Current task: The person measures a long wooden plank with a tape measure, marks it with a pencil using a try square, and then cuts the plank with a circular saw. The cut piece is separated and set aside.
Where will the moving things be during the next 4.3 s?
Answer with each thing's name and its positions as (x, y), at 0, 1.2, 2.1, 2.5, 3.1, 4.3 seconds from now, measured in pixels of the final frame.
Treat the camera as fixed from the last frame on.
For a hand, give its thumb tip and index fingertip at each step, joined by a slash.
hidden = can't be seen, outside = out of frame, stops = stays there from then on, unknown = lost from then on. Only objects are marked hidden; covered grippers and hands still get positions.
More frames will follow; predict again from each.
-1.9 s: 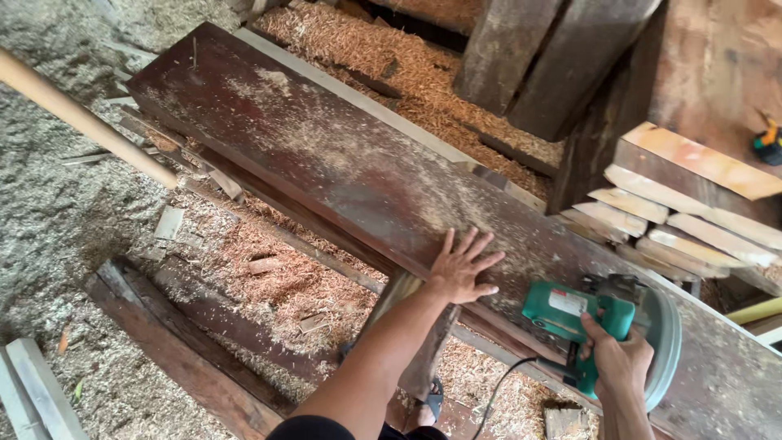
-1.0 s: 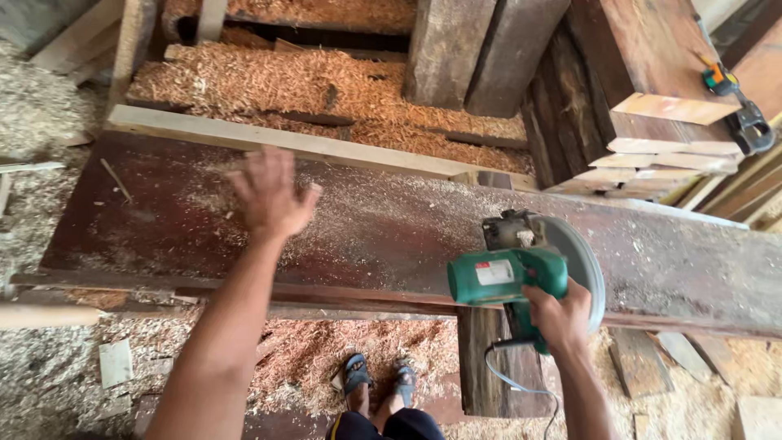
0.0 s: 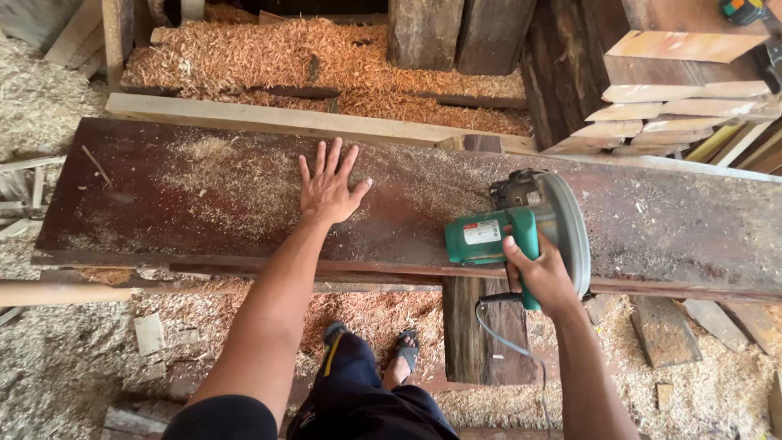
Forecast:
green circular saw: (522, 240) (381, 314) (382, 311) (372, 313) (368, 312) (382, 310)
left hand: (368, 182)/(353, 146) (378, 176)/(355, 127) (366, 178)/(347, 127) (367, 184)/(348, 130) (372, 186)/(348, 134) (354, 173)/(338, 117)
right hand: (505, 239)/(504, 236) (384, 327)/(370, 316) (365, 322)/(364, 309) (363, 332)/(354, 325) (367, 338)/(353, 331) (348, 325)/(346, 308)

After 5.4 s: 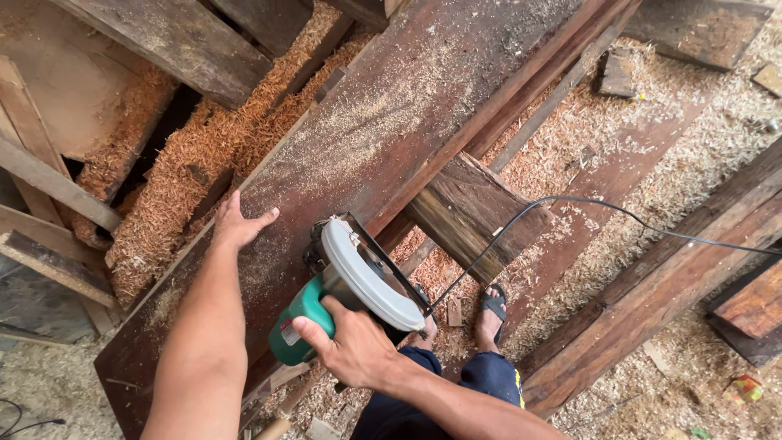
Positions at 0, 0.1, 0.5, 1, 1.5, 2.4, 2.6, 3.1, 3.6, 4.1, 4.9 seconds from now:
green circular saw: (343, 291) (342, 292) (340, 294) (334, 297) (323, 299) (321, 286) (320, 284) (313, 276) (307, 269) (301, 263) (295, 257)
left hand: (280, 213)/(232, 188) (282, 213)/(234, 189) (289, 211)/(241, 187) (297, 209)/(248, 186) (299, 209)/(252, 185) (300, 207)/(253, 184) (300, 206)/(254, 184) (300, 206)/(255, 184) (290, 199)/(254, 184) (281, 196)/(257, 186) (255, 187)/(261, 188)
right hand: (296, 321)/(321, 320) (297, 322)/(322, 321) (308, 317)/(331, 307) (329, 311)/(343, 307) (324, 309)/(331, 308) (326, 293)/(329, 295) (324, 289)/(328, 292) (315, 280)/(320, 282) (308, 272)/(315, 274) (301, 262)/(310, 271) (293, 254)/(303, 264)

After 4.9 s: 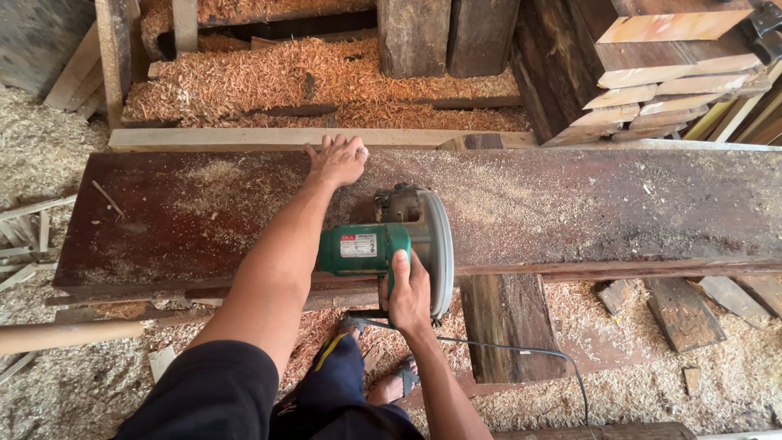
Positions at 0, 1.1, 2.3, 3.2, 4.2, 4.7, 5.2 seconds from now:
green circular saw: (391, 248) (394, 233) (391, 209) (391, 200) (391, 188) (390, 181) (390, 173)
left hand: (362, 149)/(361, 152) (375, 154)/(360, 143) (370, 168)/(363, 161) stops
right hand: (403, 249)/(383, 254) (403, 241)/(384, 238) (404, 213)/(386, 225) (404, 200)/(387, 219) (403, 184)/(387, 206) (405, 176)/(388, 200) (405, 168)/(388, 193)

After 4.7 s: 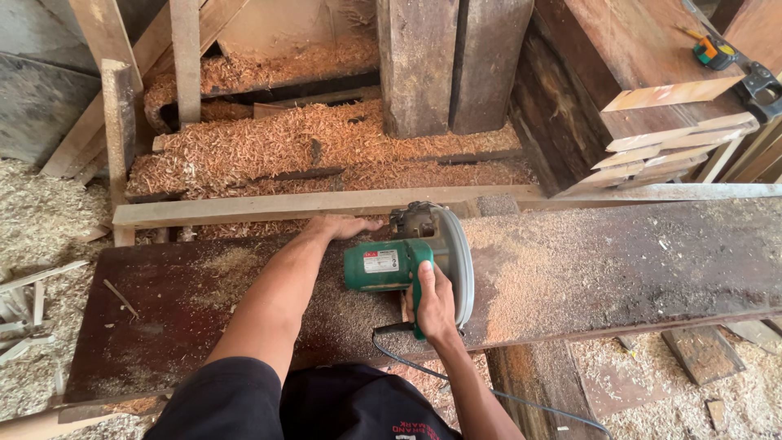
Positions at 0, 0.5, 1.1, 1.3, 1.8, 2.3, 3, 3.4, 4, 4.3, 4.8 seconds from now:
green circular saw: (413, 262) (412, 254) (410, 245) (411, 244) (410, 240) (407, 235) (408, 233) (406, 233) (404, 233) (406, 232) (402, 224)
left hand: (381, 228)/(368, 211) (383, 229)/(362, 224) (382, 228)/(363, 224) (382, 227)/(371, 224) (376, 223)/(381, 226) (377, 222)/(370, 221) (374, 219)/(367, 217) (371, 218)/(364, 215) (368, 208)/(359, 201) unknown
right hand: (429, 259)/(411, 279) (429, 251)/(411, 272) (428, 242)/(408, 262) (427, 238)/(408, 259) (426, 234)/(407, 255) (423, 230)/(406, 250) (423, 226)/(404, 245) (421, 226)/(403, 244) (416, 230)/(401, 246) (419, 226)/(401, 243) (415, 215)/(398, 233)

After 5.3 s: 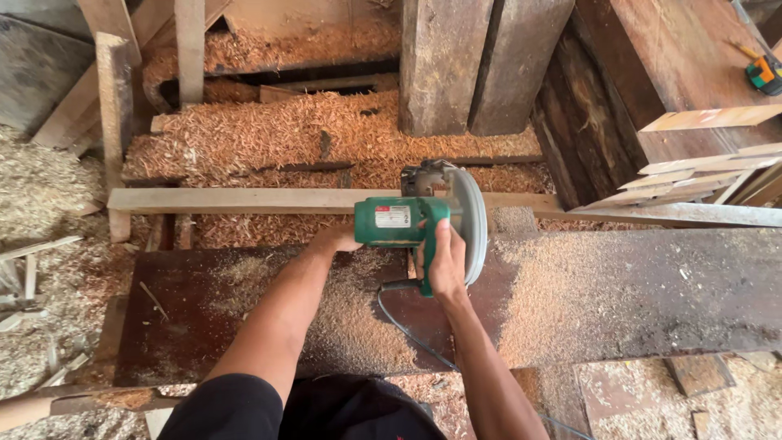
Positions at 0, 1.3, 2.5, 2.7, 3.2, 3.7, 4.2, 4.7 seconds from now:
green circular saw: (424, 221) (538, 282) (550, 283) (550, 282) (556, 283) (574, 309) (569, 303) (569, 303)
dark reddish wooden plank section: (232, 308) (271, 309) (276, 292) stops
left hand: (384, 230)/(378, 220) (426, 250)/(392, 231) (536, 253)/(524, 232) (527, 258)/(525, 242) (528, 272)/(527, 249) (619, 251)/(610, 225) (781, 226)/(756, 183) outside/(758, 146)
right hand: (448, 217)/(421, 227) (551, 280)/(531, 290) (555, 286)/(542, 282) (554, 289)/(541, 281) (560, 294)/(545, 291) (642, 277)/(634, 276) outside/(776, 191) outside

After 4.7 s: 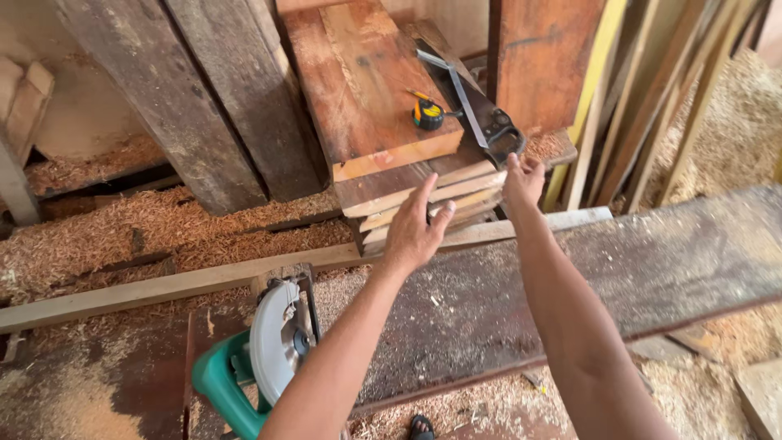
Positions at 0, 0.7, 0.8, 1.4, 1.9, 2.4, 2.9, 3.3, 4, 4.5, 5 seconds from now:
hand saw with black handle: (486, 120) (497, 110) (498, 112) (466, 130) (263, 271) (111, 398) (110, 425) (101, 436) outside outside (137, 391)
dark reddish wooden plank section: (86, 385) (86, 385) (86, 385) (86, 385) (86, 385) (86, 385) (86, 385) (86, 385) (86, 385) (86, 385) (74, 410)
left hand: (451, 205)/(430, 175) (451, 213)/(434, 189) (455, 213)/(437, 188) (434, 210)/(412, 178) (242, 269)/(221, 222) (160, 323)/(147, 289) (177, 335)/(158, 307) (205, 387)/(192, 327) (218, 383)/(203, 318) (211, 350)/(202, 303) (216, 326)/(218, 305)
right hand: (510, 150)/(524, 154) (519, 142)/(517, 138) (520, 143)/(518, 141) (470, 189)/(481, 180) (312, 315)/(316, 306) (177, 408)/(182, 421) (165, 434)/outside outside outside outside (168, 434)/(199, 413)

